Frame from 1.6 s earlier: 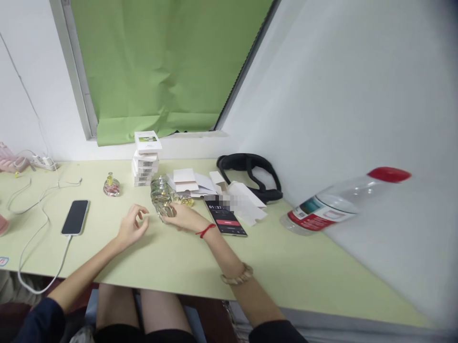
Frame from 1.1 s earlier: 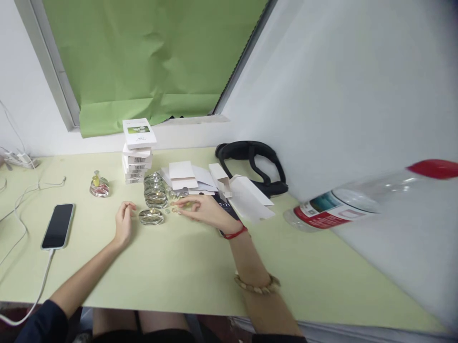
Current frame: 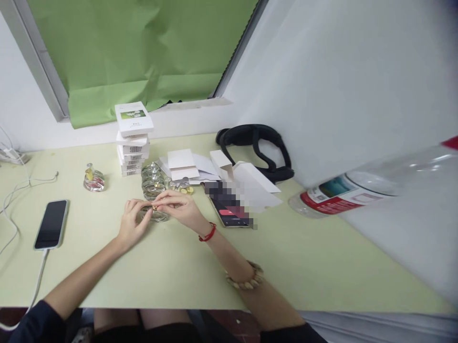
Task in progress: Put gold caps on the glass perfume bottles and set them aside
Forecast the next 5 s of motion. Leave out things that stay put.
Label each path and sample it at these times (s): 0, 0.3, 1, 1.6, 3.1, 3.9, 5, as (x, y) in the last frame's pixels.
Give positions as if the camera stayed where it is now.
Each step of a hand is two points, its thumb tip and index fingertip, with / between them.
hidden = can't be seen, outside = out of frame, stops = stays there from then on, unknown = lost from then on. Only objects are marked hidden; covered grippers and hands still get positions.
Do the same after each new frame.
gold perfume cap: hidden hidden hidden hidden (184, 194) (155, 204) (155, 207)
left hand: (150, 210)/(152, 205) (151, 211)/(152, 205) (146, 209)/(152, 207) (145, 208)/(151, 207) (138, 202)/(143, 209) (154, 214)/(153, 206) (154, 215)/(153, 205)
right hand: (154, 207)/(150, 205) (157, 206)/(152, 200) (155, 208)/(148, 206) (154, 210)/(148, 206) (179, 195)/(177, 193) (157, 206)/(152, 203) (165, 205)/(153, 208)

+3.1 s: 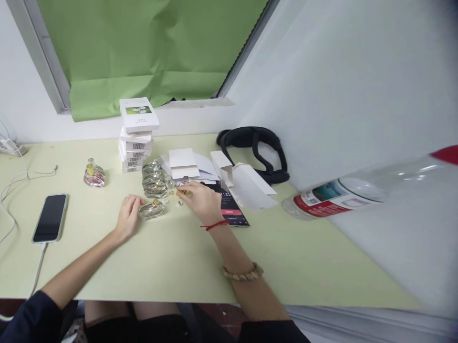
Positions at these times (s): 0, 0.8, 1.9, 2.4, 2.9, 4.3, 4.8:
clear glass perfume bottle: (152, 210) (156, 211) (156, 211) (154, 211) (137, 216) (96, 180) (95, 178)
gold perfume cap: (183, 192) (156, 202) (156, 204) (155, 206) (134, 207) (92, 174) (90, 172)
left hand: (138, 199)/(143, 207) (154, 212)/(153, 203) (154, 212)/(153, 203) (155, 213)/(152, 200) (141, 207)/(138, 198) (107, 186)/(89, 169) (102, 179)/(90, 168)
right hand: (179, 193)/(176, 191) (158, 204)/(153, 200) (166, 203)/(154, 206) (162, 200)/(152, 205) (149, 215)/(138, 204) (151, 208)/(147, 210) (146, 211)/(141, 214)

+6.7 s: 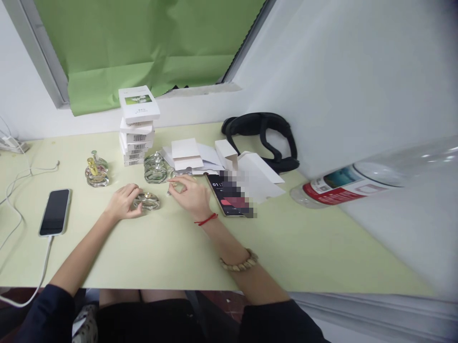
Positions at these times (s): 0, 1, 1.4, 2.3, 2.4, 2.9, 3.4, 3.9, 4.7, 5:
small gold spray nozzle: hidden (174, 184) (159, 185) (147, 194) (147, 195) (148, 193) (149, 191) (148, 191) hidden hidden
gold perfume cap: (191, 182) (191, 182) (191, 182) (191, 182) (191, 182) (191, 182) (186, 184) (189, 179) (155, 196) (153, 196)
left hand: (141, 203)/(142, 195) (143, 206)/(140, 196) (148, 206)/(145, 191) (148, 204)/(148, 194) (148, 204)/(148, 195) (147, 203)/(147, 193) (146, 201)/(147, 189) (145, 200)/(145, 192) (151, 208)/(151, 199) (151, 209)/(148, 201)
right hand: (171, 184)/(168, 182) (175, 188)/(171, 185) (161, 189)/(158, 185) (151, 197)/(147, 195) (151, 197)/(147, 196) (153, 197)/(151, 199) (180, 185)/(183, 172) (184, 181)/(184, 178) (158, 196)/(153, 189) (159, 197)/(152, 189)

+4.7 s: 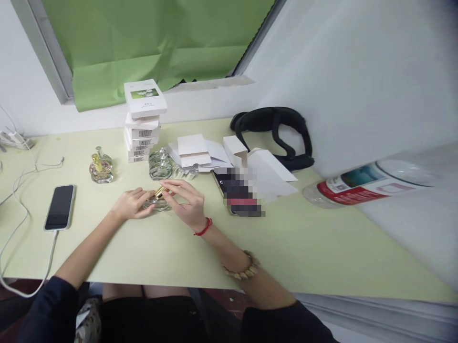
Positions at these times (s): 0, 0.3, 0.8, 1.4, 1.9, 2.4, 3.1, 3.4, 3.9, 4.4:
clear glass perfume bottle: (158, 203) (157, 203) (154, 204) (153, 204) (154, 204) (144, 199) (117, 182) (105, 177) (101, 174) (107, 182)
gold perfume cap: (160, 192) (158, 193) (159, 196) (157, 197) (158, 199) (146, 190) (117, 178) (106, 173) (99, 165) (101, 170)
left hand: (155, 205)/(155, 195) (155, 206)/(152, 197) (154, 205)/(154, 196) (155, 205)/(154, 196) (153, 206)/(152, 197) (129, 192)/(128, 186) (121, 182)/(128, 174) (112, 175)/(98, 160) (106, 170)/(88, 157) (158, 207)/(161, 198)
right hand: (163, 193)/(158, 185) (164, 193)/(157, 186) (157, 198)/(151, 191) (158, 198)/(150, 195) (156, 200)/(149, 194) (152, 200)/(152, 186) (148, 212)/(142, 202) (156, 199)/(149, 187) (163, 191)/(163, 171) (167, 186)/(174, 170)

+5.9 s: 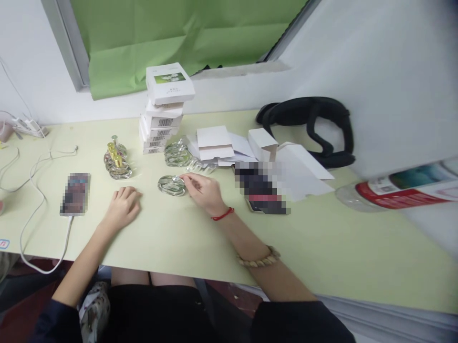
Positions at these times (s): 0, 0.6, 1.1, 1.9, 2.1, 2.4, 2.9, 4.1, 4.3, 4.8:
clear glass perfume bottle: (172, 186) (169, 184) (166, 184) (174, 194) stops
small silver spray nozzle: hidden (181, 176) (181, 179) (174, 183) (174, 184) stops
left hand: (137, 203)/(140, 197) (159, 178)/(157, 174) (163, 184)/(159, 180) (173, 193)/(170, 187) stops
right hand: (184, 178)/(178, 182) (180, 179)/(178, 176) (181, 182)/(178, 176) (175, 183)/(173, 179) (174, 185)/(172, 182) (176, 184)/(174, 183) (176, 184)/(176, 183) (180, 186)/(178, 185) (176, 187)/(175, 187) (174, 188)/(178, 188)

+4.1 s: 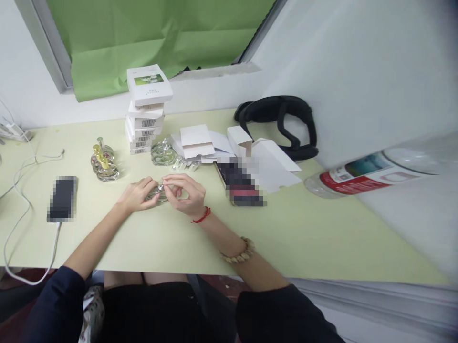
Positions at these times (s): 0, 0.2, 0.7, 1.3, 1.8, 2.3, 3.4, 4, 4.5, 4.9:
silver perfume cap: hidden hidden hidden hidden hidden hidden (177, 167) (178, 167) (173, 167) (164, 180)
left hand: (160, 194)/(156, 189) (160, 194)/(156, 190) (160, 195)/(155, 190) (160, 194)/(157, 187) (160, 194)/(156, 189) (160, 194)/(156, 189) (150, 193)/(155, 182) (154, 190)/(155, 176) (156, 185)/(156, 179) (158, 187)/(157, 180)
right hand: (165, 186)/(164, 186) (162, 188)/(161, 187) (160, 188)/(164, 188) (161, 187)/(160, 183) (163, 187)/(163, 181) (162, 189)/(162, 189) (176, 171)/(174, 165) (179, 172)/(175, 165) (173, 169)/(176, 162) (169, 181)/(164, 176)

